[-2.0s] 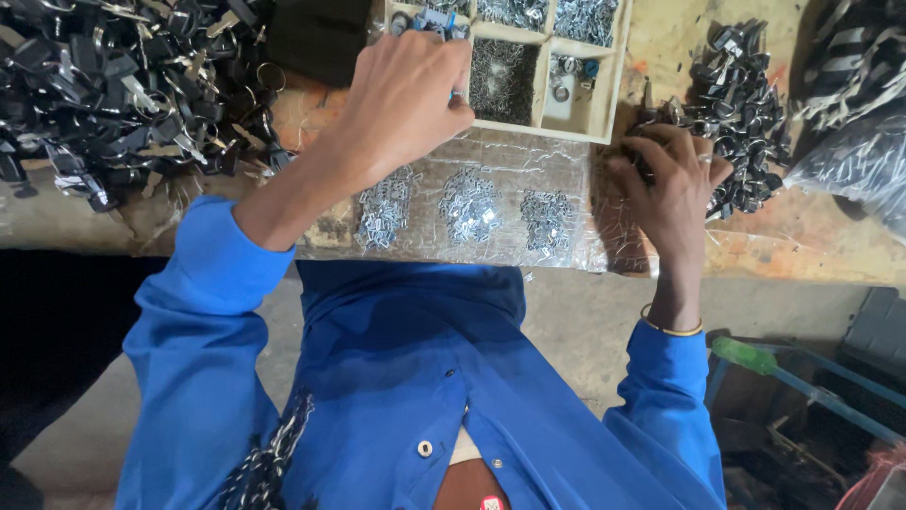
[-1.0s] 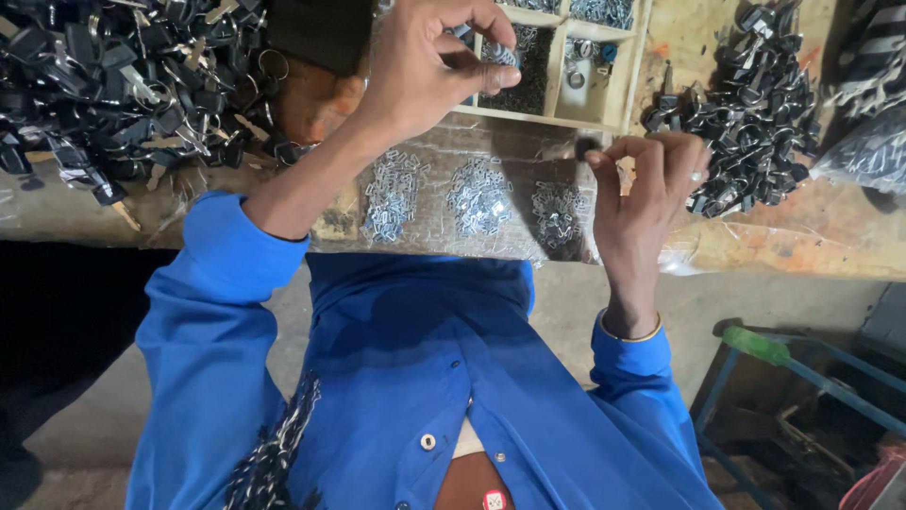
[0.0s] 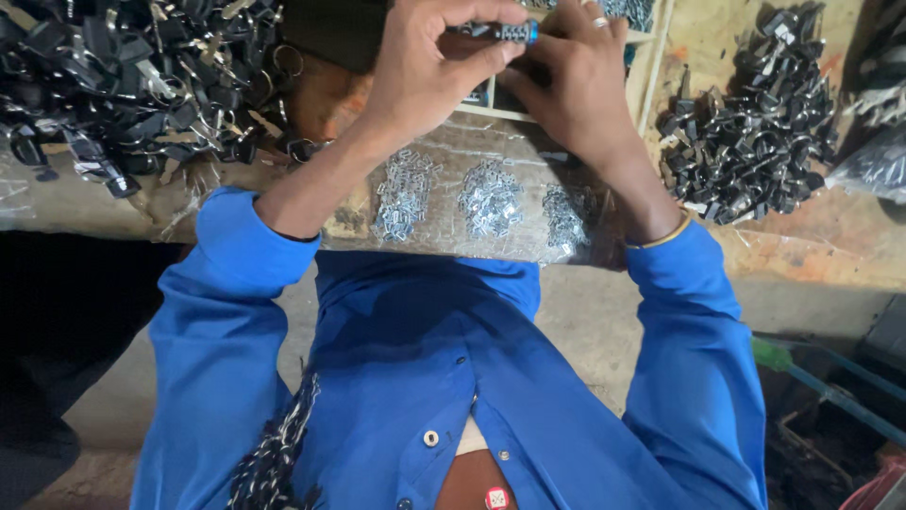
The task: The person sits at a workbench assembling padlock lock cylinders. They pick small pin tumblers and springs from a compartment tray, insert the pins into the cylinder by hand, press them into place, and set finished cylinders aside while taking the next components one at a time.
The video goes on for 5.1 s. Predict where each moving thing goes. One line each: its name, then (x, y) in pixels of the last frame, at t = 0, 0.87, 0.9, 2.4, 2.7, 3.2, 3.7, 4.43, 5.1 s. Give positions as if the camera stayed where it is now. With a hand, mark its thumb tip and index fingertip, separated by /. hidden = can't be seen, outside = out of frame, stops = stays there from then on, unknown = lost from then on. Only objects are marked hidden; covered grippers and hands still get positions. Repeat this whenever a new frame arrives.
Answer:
metal lock cylinder with blue end: (512, 33) (530, 41) (531, 42) (524, 65) stops
left hand: (512, 49)/(519, 18) (517, 59)/(519, 25) (517, 61)/(520, 28) (523, 77)/(524, 51) (522, 78)/(520, 51) stops
right hand: (522, 84)/(536, 72) (569, 43)/(577, 32) (568, 42)/(576, 31) (543, 60)/(535, 51) (530, 69)/(530, 54) (538, 66)/(541, 52) stops

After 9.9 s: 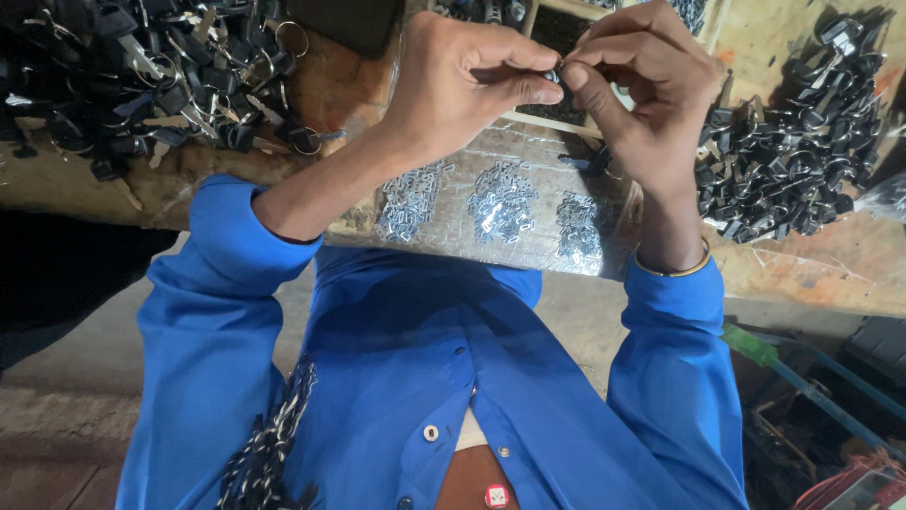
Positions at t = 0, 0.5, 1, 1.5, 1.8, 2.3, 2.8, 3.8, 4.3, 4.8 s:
metal lock cylinder with blue end: (553, 75) (556, 75) (557, 72) (549, 68) (564, 54) (566, 55) (559, 56) (555, 55) (565, 49) (564, 50)
left hand: (554, 90)/(550, 55) (552, 87)/(553, 55) (550, 83)/(552, 52) (549, 79)/(551, 48) (549, 69)/(556, 36) (548, 60)/(561, 32) (550, 65)/(548, 42) (548, 66)/(545, 48) stops
right hand: (569, 70)/(578, 54) (572, 62)/(568, 61) (565, 63)/(575, 57) (562, 70)/(567, 54) (581, 72)/(595, 57) (592, 41)/(598, 38) (571, 46)/(583, 45) (570, 58)/(570, 41) (583, 53)/(592, 45) (582, 36)/(587, 33)

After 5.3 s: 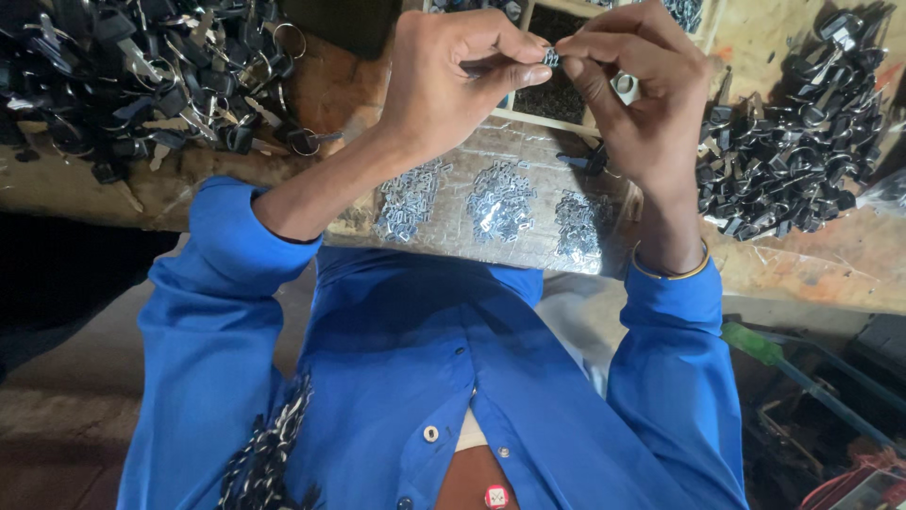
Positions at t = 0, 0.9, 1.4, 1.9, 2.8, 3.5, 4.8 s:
metal lock cylinder with blue end: (551, 58) (557, 52) (551, 55) (560, 44) (381, 228) (460, 256) (464, 257)
left hand: (545, 69)/(535, 54) (542, 66)/(535, 54) (544, 69)/(533, 55) (541, 65)/(537, 45) (375, 241)/(370, 216) (453, 271)/(453, 248) (455, 271)/(455, 251)
right hand: (573, 59)/(575, 47) (610, 30)/(618, 24) (579, 48)/(578, 37) (619, 133)/(620, 119) (432, 267)/(437, 236) (486, 266)/(495, 259) (485, 273)/(488, 267)

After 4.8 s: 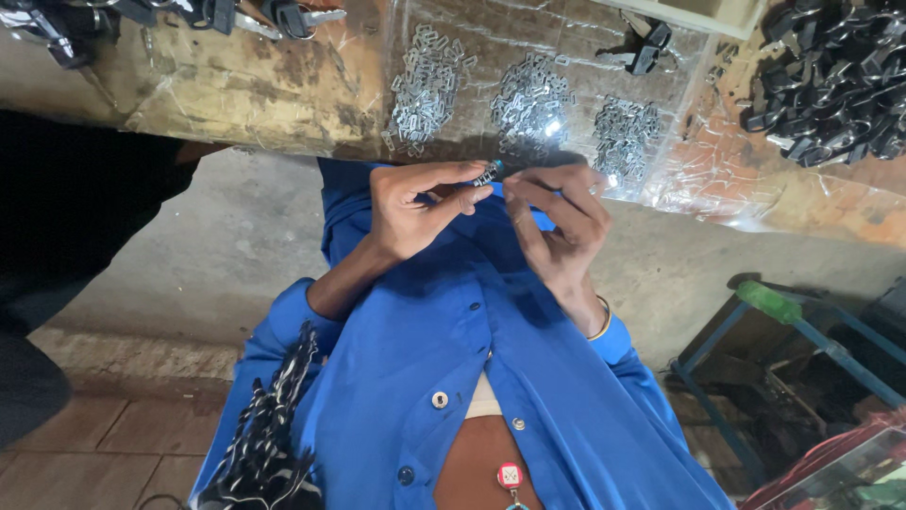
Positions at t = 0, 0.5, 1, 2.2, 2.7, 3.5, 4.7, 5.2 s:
metal lock cylinder with blue end: (487, 174) (489, 177) (492, 181) (488, 173) (476, 178) (475, 169) (415, 153) (441, 161)
left hand: (476, 191)/(477, 167) (477, 194)/(479, 168) (482, 199)/(480, 176) (473, 191)/(476, 173) (461, 193)/(464, 171) (463, 186)/(462, 163) (407, 173)/(399, 151) (431, 181)/(424, 155)
right hand: (511, 191)/(516, 182) (506, 183)/(523, 181) (567, 174)/(590, 154) (496, 189)/(511, 185) (520, 191)/(535, 172) (520, 205)/(521, 200) (449, 178)/(463, 140) (483, 181)/(484, 172)

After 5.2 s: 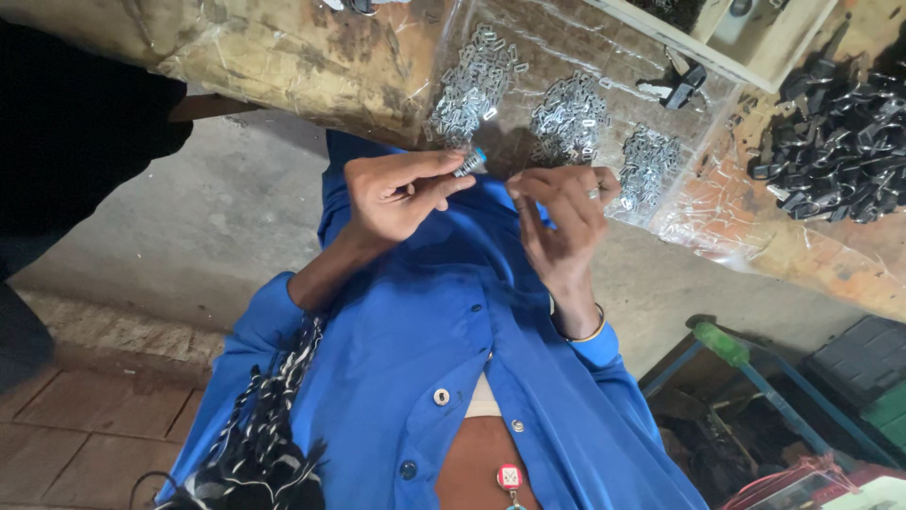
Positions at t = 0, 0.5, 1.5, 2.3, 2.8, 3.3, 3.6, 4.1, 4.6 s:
metal lock cylinder with blue end: (470, 163) (493, 167) (465, 150) (479, 159) (497, 168) (509, 201) (518, 191) (512, 192) hidden
black-headed keys on a ring: (681, 84) (681, 84) (681, 84) (681, 84) (681, 84) (681, 84) (720, 191) (536, 199) hidden
left hand: (456, 180)/(456, 154) (479, 184)/(481, 160) (457, 168)/(446, 122) (470, 174)/(466, 143) (475, 187)/(487, 174) (505, 208)/(516, 187) (510, 194)/(517, 168) (499, 193)/(505, 176) (495, 263)/(501, 238)
right hand: (508, 189)/(513, 180) (498, 186)/(517, 179) (488, 187)/(501, 132) (501, 192)/(505, 184) (496, 188)/(522, 168) (629, 128)/(653, 102) (699, 169)/(734, 159) (525, 202)/(539, 181) outside

